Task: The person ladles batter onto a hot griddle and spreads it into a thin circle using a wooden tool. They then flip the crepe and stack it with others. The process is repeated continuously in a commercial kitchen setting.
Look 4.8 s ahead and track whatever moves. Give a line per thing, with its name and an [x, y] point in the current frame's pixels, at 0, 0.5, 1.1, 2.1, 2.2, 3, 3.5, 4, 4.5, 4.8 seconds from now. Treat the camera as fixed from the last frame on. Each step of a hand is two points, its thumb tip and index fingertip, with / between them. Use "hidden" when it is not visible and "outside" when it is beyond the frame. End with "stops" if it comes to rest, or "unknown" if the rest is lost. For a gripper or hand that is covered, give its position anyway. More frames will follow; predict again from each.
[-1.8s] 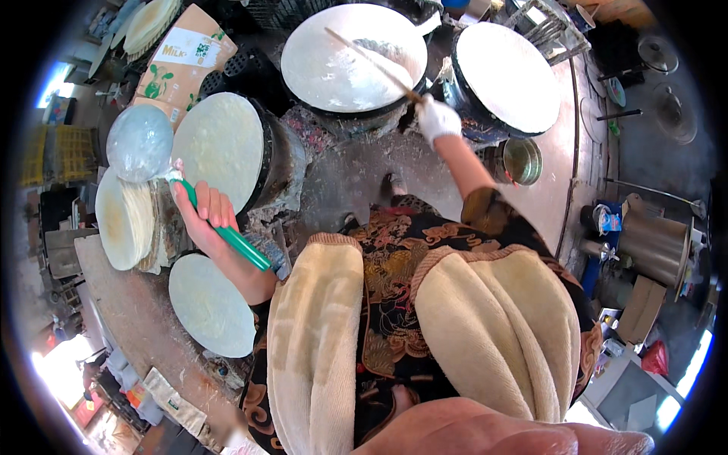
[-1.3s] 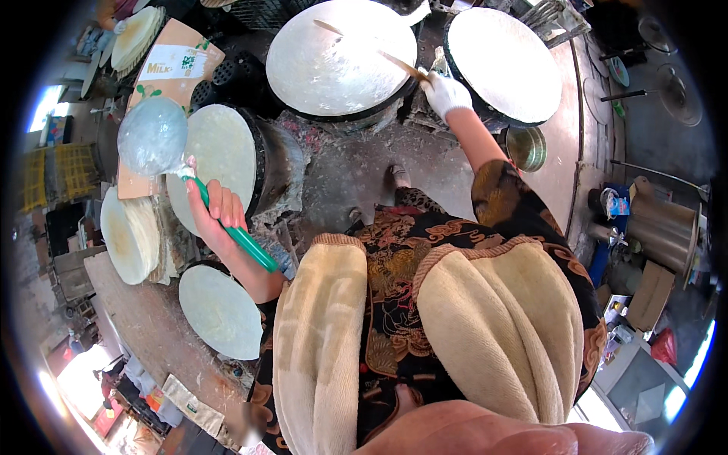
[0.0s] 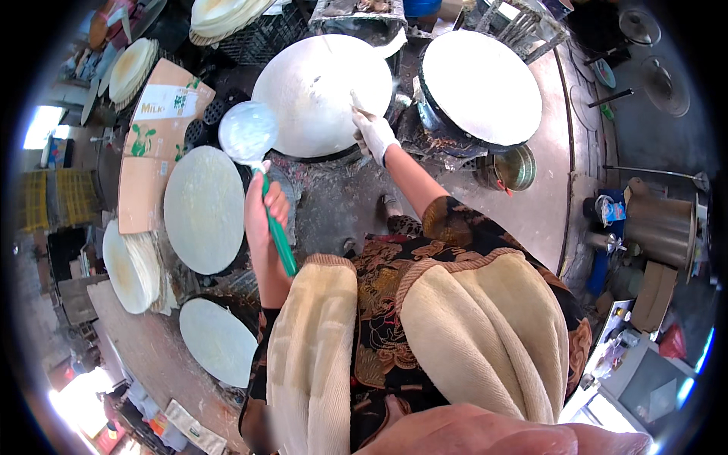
metal ladle with green handle: [257, 162] [284, 147] [301, 104] [243, 112] [247, 127] [346, 205] [367, 239] [368, 379] [390, 443] [400, 454]
long wooden spreader: [349, 91] [350, 98] [365, 130] [332, 136] [343, 109] [349, 227] [360, 258] [374, 387] [402, 443] [411, 452]
left hand: [255, 175]/[266, 174] [283, 155]/[291, 152] [303, 109]/[305, 114] [249, 124]/[255, 156] [251, 135]/[257, 165] [359, 220]/[355, 200] [383, 243]/[380, 238] [378, 372]/[382, 371] [397, 436]/[409, 437] [405, 448]/[414, 448]
right hand: [360, 114]/[357, 113] [367, 110]/[364, 109] [370, 152]/[371, 139] [367, 174]/[364, 171] [376, 161]/[370, 156] [474, 146]/[470, 143] [528, 80]/[531, 83] [346, 240]/[342, 237] [322, 402]/[319, 409] [323, 403]/[322, 409]

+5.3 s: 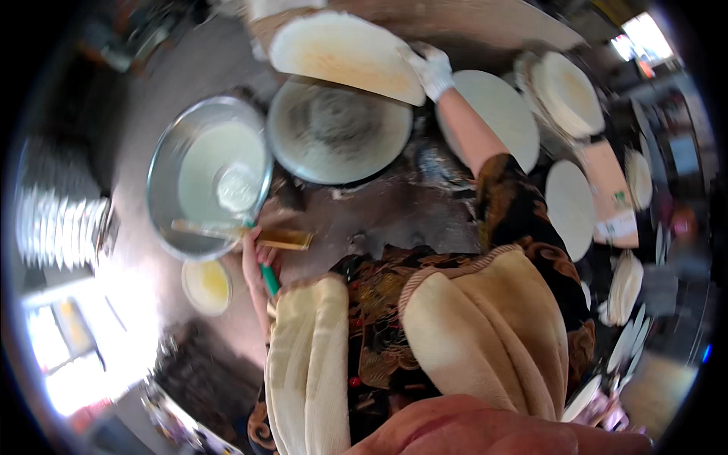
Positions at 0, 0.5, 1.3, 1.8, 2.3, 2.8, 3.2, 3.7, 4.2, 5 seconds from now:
metal ladle with green handle: [245, 212] [322, 132] [365, 114] [270, 157] [215, 202] [211, 187] [126, 158] [120, 176] [61, 200] [110, 185]
long wooden spreader: [242, 233] [317, 156] [364, 131] [246, 161] [228, 196] [232, 185] [174, 147] [168, 144] [143, 108] [182, 131]
thin round crepe: [345, 55] [557, 51] [558, 86] [567, 90] stops
left hand: [254, 228]/[251, 243] [323, 154]/[323, 163] [371, 128]/[373, 139] [277, 163]/[284, 170] [219, 204]/[221, 207] [216, 190]/[218, 192] [132, 162]/[135, 169] [120, 177]/[122, 185] [69, 199]/[74, 200] [114, 197]/[117, 202]
right hand: [404, 53]/[410, 48] [601, 82]/[601, 76] [579, 121]/[576, 121] [296, 174]/[290, 170] [249, 194]/[255, 191] [251, 188]/[259, 184] [205, 156]/[206, 146] [197, 136]/[201, 137] [182, 105]/[186, 114] [222, 121]/[227, 130]

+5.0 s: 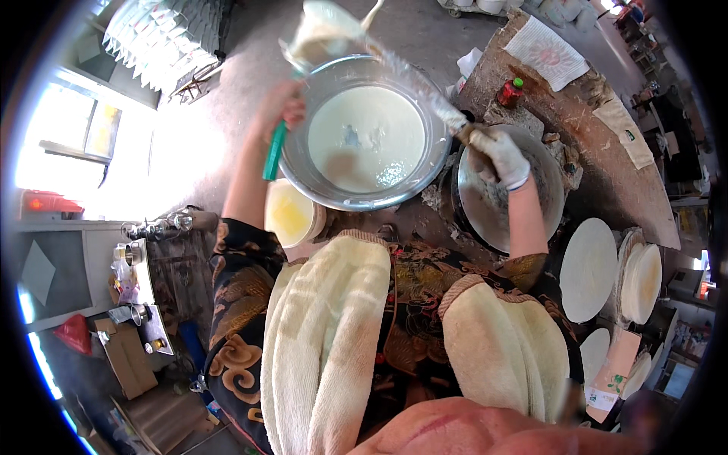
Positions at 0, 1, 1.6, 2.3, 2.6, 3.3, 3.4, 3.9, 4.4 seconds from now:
metal ladle with green handle: [305, 64] [538, 191] [551, 176] [526, 155] [507, 139] [483, 152] [475, 153] [457, 180] [452, 215]
long wooden spreader: [427, 97] [544, 240] [542, 247] [531, 231] [531, 220] [517, 189] [529, 216] [552, 202] [533, 188]
left hand: [298, 78]/[298, 86] [530, 186]/[516, 190] [539, 182]/[544, 177] [505, 154]/[524, 148] [486, 145]/[504, 134] [466, 165]/[476, 150] [459, 168]/[467, 151] [447, 200]/[450, 181] [440, 237]/[444, 216]
right hand: [476, 135]/[464, 139] [537, 292]/[522, 289] [515, 283]/[518, 278] [518, 244]/[517, 240] [527, 240]/[521, 236] [516, 237]/[509, 235] [533, 241]/[526, 240] [554, 229]/[548, 223] [549, 214]/[543, 215]

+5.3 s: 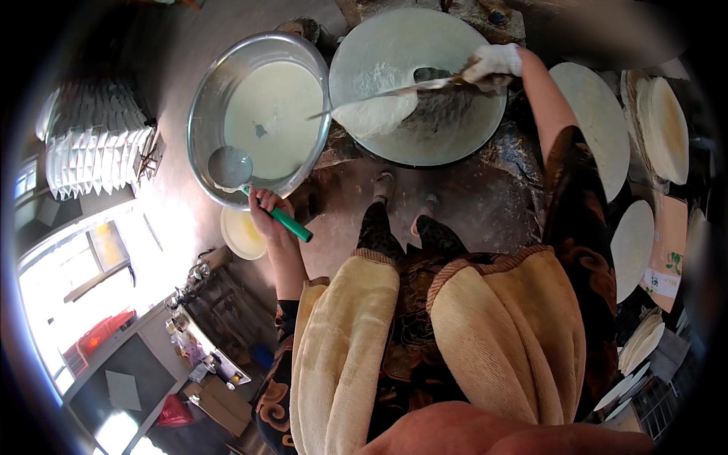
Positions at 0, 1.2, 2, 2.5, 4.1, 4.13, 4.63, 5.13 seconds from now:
metal ladle with green handle: [245, 187] [223, 172] [254, 159] [283, 146] [374, 83] [375, 82] [396, 90] [390, 105]
long wooden spreader: [400, 92] [415, 98] [463, 115] [466, 89] [459, 120] [468, 128] [430, 112] [384, 198]
left hand: [248, 188]/[255, 192] [224, 177]/[230, 195] [253, 172]/[264, 162] [278, 161]/[293, 147] [377, 88]/[374, 98] [380, 87]/[377, 96] [397, 93]/[399, 100] [390, 108]/[383, 129]
right hand: [472, 78]/[476, 82] [417, 162]/[427, 162] [481, 171]/[489, 170] [493, 155]/[500, 152] [474, 154]/[469, 142] [476, 159]/[472, 148] [435, 156]/[432, 147] [411, 224]/[410, 217]

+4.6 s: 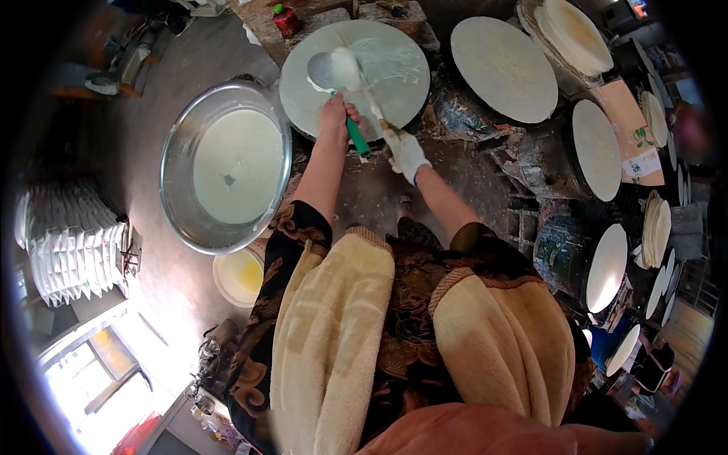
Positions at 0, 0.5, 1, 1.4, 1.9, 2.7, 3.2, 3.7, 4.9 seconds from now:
metal ladle with green handle: [336, 91] [334, 89] [474, 212] [589, 292] [555, 308] [548, 252] [520, 135] [529, 81] [542, 89]
long wooden spreader: [369, 96] [356, 180] [488, 193] [559, 304] [549, 310] [540, 252] [508, 137] [524, 91] [530, 78]
thin round crepe: [587, 338] [587, 338] [587, 338] [587, 338] [575, 390] [624, 336] [629, 155] [600, 26] [587, 44]
left hand: [337, 93]/[341, 99] [335, 94]/[334, 110] [469, 211]/[454, 226] [567, 302]/[573, 301] [552, 309]/[548, 312] [547, 259]/[533, 263] [517, 147]/[504, 159] [526, 94]/[527, 102] [543, 99]/[539, 99]
right hand: [386, 128]/[381, 125] [388, 193]/[385, 192] [479, 260]/[481, 243] [533, 354]/[529, 352] [537, 381]/[540, 378] [634, 337]/[641, 328] [649, 135]/[648, 130] [622, 45]/[623, 48] [564, 121]/[560, 103]

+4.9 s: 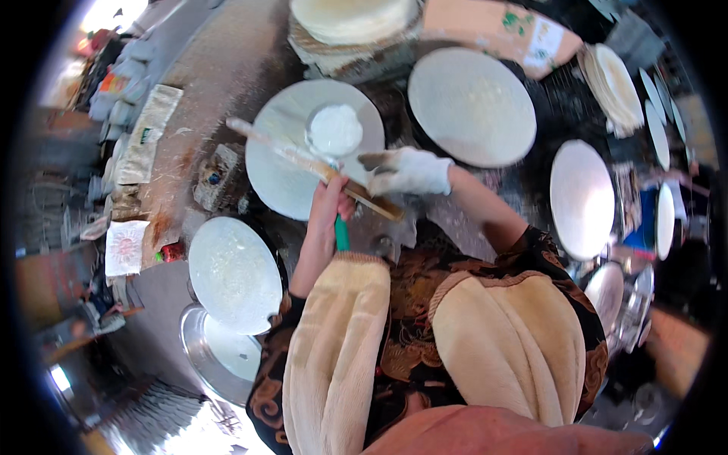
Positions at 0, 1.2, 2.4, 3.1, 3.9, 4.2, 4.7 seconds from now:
metal ladle with green handle: [337, 159] [596, 329] [619, 286] [613, 269] [595, 260] [587, 266] [569, 279]
long wooden spreader: [315, 168] [580, 351] [602, 318] [593, 335] [592, 328] [587, 323] [592, 319]
left hand: [344, 173]/[345, 169] [594, 328]/[590, 330] [613, 275]/[621, 282] [605, 264]/[615, 264] [584, 265]/[595, 258] [575, 272]/[586, 262] [558, 288]/[568, 275]
right hand: [381, 173]/[367, 147] [557, 363]/[554, 358] [586, 327]/[582, 322] [585, 344]/[578, 340] [589, 345]/[587, 339] [583, 340]/[579, 332] [593, 341]/[587, 333]

